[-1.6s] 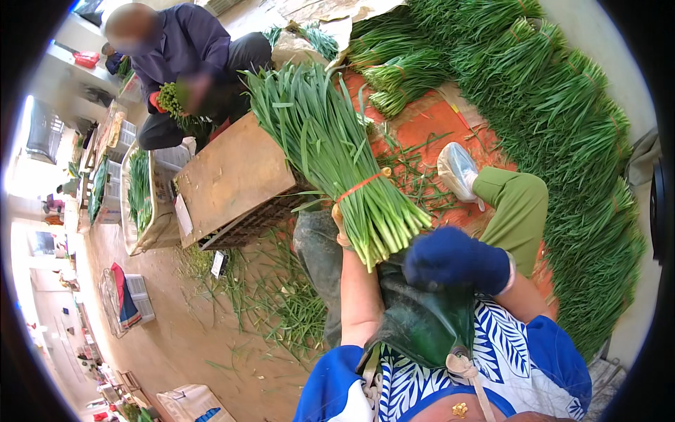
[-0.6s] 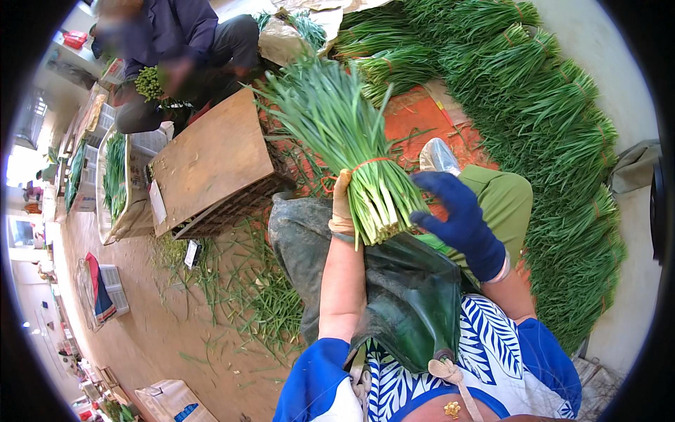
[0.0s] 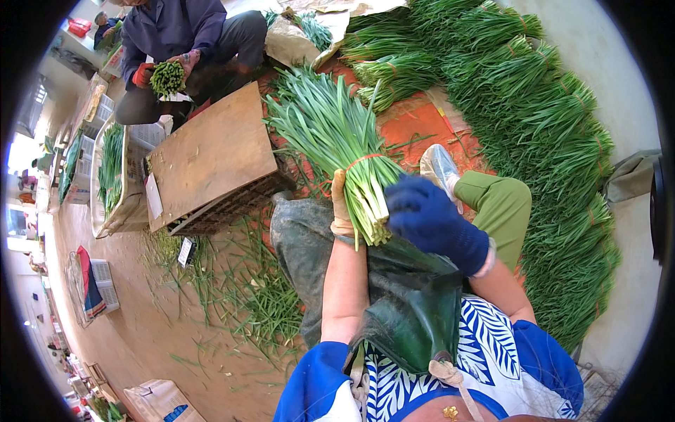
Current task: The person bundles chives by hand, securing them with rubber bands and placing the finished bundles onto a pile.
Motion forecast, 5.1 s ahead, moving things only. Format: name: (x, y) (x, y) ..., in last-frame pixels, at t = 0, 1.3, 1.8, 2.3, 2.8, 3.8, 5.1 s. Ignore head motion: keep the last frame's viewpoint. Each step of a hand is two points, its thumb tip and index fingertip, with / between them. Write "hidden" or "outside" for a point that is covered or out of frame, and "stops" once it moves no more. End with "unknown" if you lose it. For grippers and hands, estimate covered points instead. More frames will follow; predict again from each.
chive bundle tied with an orange band: (342, 143) (333, 146) (347, 138) (352, 139) (350, 148) (319, 166) (287, 220)
left hand: (335, 171)/(375, 161) (348, 167)/(377, 163) (371, 170)/(381, 165) (381, 168)/(382, 161) (377, 167)/(378, 164) (310, 182)/(339, 160) (283, 250)/(287, 233)
right hand: (397, 225)/(391, 222) (402, 204)/(396, 176) (410, 189)/(412, 180) (415, 191)/(415, 183) (408, 186)/(411, 186) (392, 224)/(392, 219) (423, 233)/(422, 224)

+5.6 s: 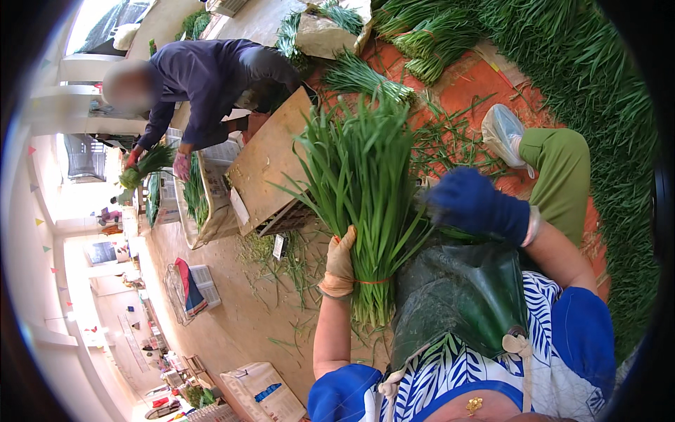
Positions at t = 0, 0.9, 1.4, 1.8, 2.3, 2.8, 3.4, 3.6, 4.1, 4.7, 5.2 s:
chive bundle tied with an orange band: (367, 211) (374, 206) (387, 211) (406, 223) (393, 217) (410, 229) (384, 219) (386, 206) (385, 222) (393, 196) (392, 212)
left hand: (353, 228)/(360, 219) (357, 233)/(363, 225) (370, 231)/(370, 223) (388, 236)/(384, 226) (382, 231)/(380, 223) (393, 230)/(391, 224) (405, 295)/(338, 243) (393, 268)/(337, 224) (392, 265)/(342, 210) (383, 220)/(348, 191) (374, 218)/(359, 198)
right hand: (439, 226)/(424, 202) (389, 239)/(370, 210) (409, 220)/(396, 196) (364, 206)/(364, 194) (384, 179)/(372, 160) (369, 209)/(362, 196) (532, 124)/(531, 111) (510, 136)/(506, 121) (513, 163)/(507, 152) (430, 241)/(421, 233) (406, 187)/(403, 171)

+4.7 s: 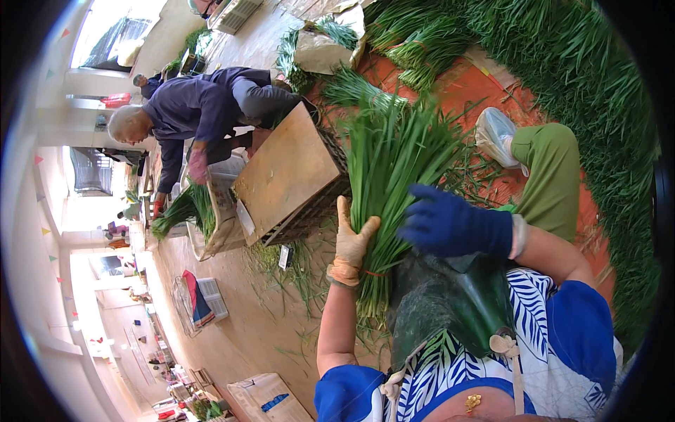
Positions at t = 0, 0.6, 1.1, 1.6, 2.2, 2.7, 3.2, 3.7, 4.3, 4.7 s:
chive bundle tied with an orange band: (386, 200) (386, 215) (388, 208) (390, 207) (397, 207) (381, 210) (379, 209) (386, 211) (365, 215) (368, 212)
left hand: (378, 223)/(344, 198) (369, 221)/(354, 204) (373, 224)/(353, 207) (375, 225)/(353, 207) (383, 229)/(353, 210) (365, 229)/(346, 212) (361, 231)/(347, 216) (362, 235)/(352, 222) (366, 266)/(351, 219) (375, 254)/(338, 207)
right hand: (420, 238)/(411, 230) (395, 189)/(390, 173) (399, 190)/(392, 149) (404, 189)/(393, 172) (387, 167)/(383, 150) (400, 229)/(382, 212) (406, 239)/(383, 218) (415, 223)/(408, 214) (495, 165)/(491, 135) (498, 176)/(496, 147)

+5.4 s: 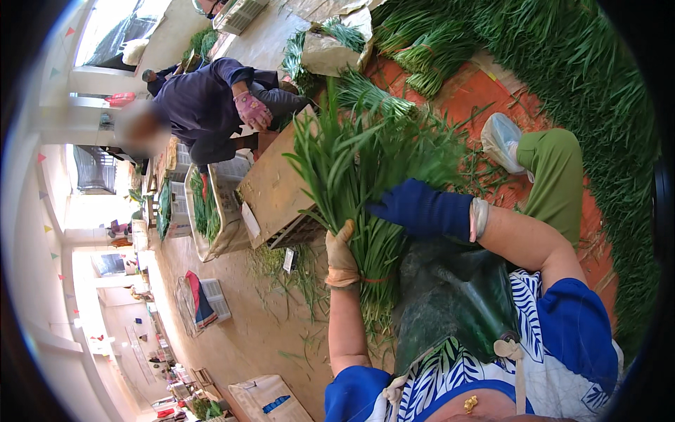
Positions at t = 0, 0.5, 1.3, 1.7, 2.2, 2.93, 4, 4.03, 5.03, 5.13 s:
chive bundle tied with an orange band: (369, 206) (375, 212) (380, 212) (379, 210) (381, 204) (401, 201) (409, 211) (408, 210) (408, 154) (407, 152)
left hand: (351, 221)/(349, 207) (349, 221)/(348, 210) (351, 224)/(349, 214) (352, 225)/(352, 213) (362, 228)/(363, 218) (376, 231)/(374, 220) (398, 275)/(338, 223) (399, 277)/(344, 225) (424, 188)/(438, 167) (423, 189)/(438, 168)
right hand: (395, 216)/(371, 204) (417, 234)/(396, 216) (419, 240)/(399, 222) (424, 241)/(406, 222) (419, 199)/(407, 174) (419, 96)/(407, 88) (470, 43)/(453, 50) (484, 51)/(468, 57) (459, 142)/(455, 115) (456, 163)/(450, 134)

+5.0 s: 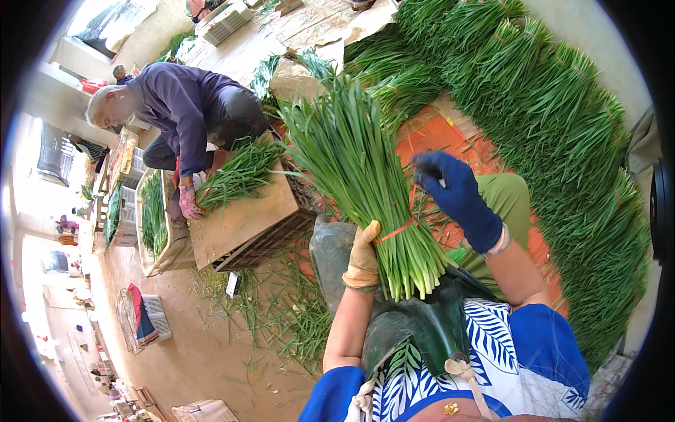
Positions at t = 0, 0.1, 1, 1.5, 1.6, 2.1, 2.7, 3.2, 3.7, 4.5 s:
chive bundle tied with an orange band: (364, 190) (364, 188) (344, 173) (361, 176) (360, 175) (362, 183) (341, 191) (328, 200) (331, 202) (325, 206)
left hand: (376, 224)/(391, 204) (375, 225)/(391, 206) (365, 220)/(366, 187) (364, 193)/(356, 176) (365, 193)/(356, 176) (366, 195)/(356, 178) (344, 194)/(337, 182) (334, 201)/(320, 193) (334, 204)/(324, 197) (322, 211)/(323, 202)
right hand: (415, 184)/(414, 159) (410, 203)/(408, 175) (380, 190)/(381, 151) (406, 158)/(403, 126) (400, 163)/(385, 138) (420, 138)/(413, 136) (399, 203)/(399, 201) (415, 263)/(420, 255) (414, 266)/(416, 259) (395, 247)/(408, 241)

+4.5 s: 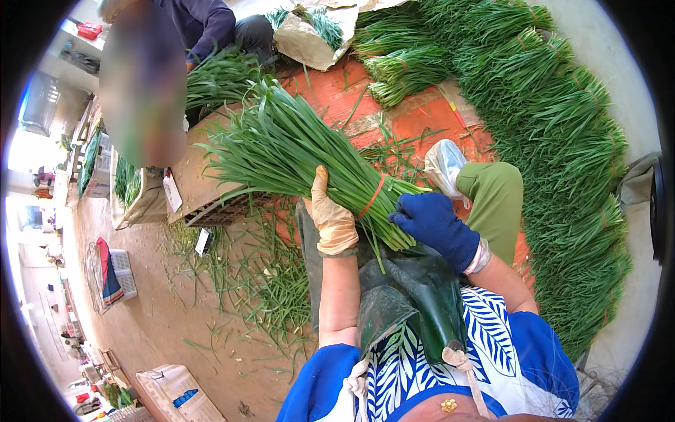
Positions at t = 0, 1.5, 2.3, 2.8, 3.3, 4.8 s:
chive bundle tied with an orange band: (322, 164) (277, 195) (334, 159) (332, 148) (329, 139) (400, 132)
left hand: (318, 169)/(318, 160) (250, 203)/(261, 180) (315, 181)/(327, 161) (315, 166)/(325, 146) (318, 160)/(325, 137) (371, 148)/(370, 137)
right hand: (392, 219)/(406, 214) (437, 218)/(430, 208) (380, 192)/(372, 179) (415, 215)/(415, 192) (435, 223)/(435, 193) (474, 115)/(492, 91)

